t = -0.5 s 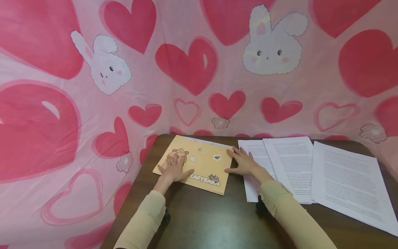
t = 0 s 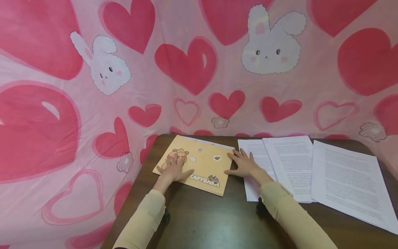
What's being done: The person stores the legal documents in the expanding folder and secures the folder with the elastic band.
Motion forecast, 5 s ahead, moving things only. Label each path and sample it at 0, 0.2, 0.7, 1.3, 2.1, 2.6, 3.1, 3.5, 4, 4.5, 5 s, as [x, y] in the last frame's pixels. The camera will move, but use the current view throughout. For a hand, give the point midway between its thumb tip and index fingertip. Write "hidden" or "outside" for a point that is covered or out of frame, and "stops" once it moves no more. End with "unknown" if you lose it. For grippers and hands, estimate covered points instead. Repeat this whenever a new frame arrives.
yellow capybara expanding folder: [194, 164] [194, 165] [195, 166] [196, 168] [198, 171] [199, 174] [200, 176] [200, 177] [201, 177] [200, 180] [203, 183]
right hand: [227, 164] [227, 165] [227, 168] [226, 174] [226, 185] [227, 194] [228, 204] [230, 189] [227, 181] [227, 192] [228, 202]

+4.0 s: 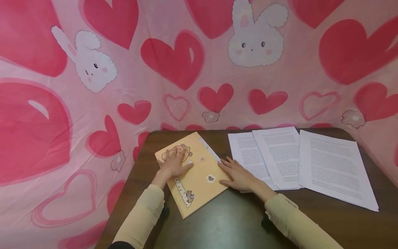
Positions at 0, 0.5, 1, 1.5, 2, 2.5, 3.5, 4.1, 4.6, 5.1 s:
right hand: [219, 174] [219, 184] [221, 194] unknown

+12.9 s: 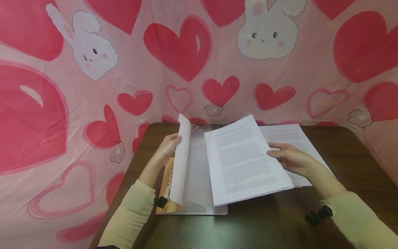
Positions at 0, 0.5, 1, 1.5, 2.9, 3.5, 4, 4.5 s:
stack of printed white documents: [244, 161] [237, 158] [231, 160] [228, 160] [210, 162] [205, 163] [202, 163] [199, 164]
right hand: [266, 151] [259, 148] [254, 151] [250, 151] [231, 154] [225, 155] [220, 156] [217, 157]

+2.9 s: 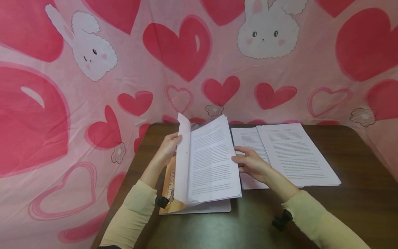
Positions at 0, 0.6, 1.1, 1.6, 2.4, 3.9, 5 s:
stack of printed white documents: [211, 163] [206, 163] [202, 163] [200, 164] [197, 165] stops
right hand: [231, 154] [225, 155] [221, 156] [218, 157] [210, 159] [206, 162] [221, 162]

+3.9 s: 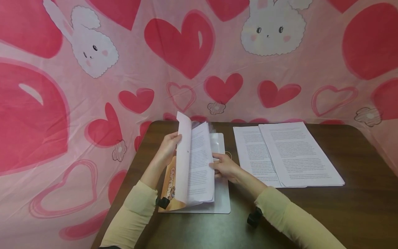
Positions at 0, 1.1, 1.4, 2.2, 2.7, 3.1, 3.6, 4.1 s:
right hand: [208, 161] [223, 161] [233, 160] [266, 156] [282, 156] [296, 154] [310, 151] [323, 154]

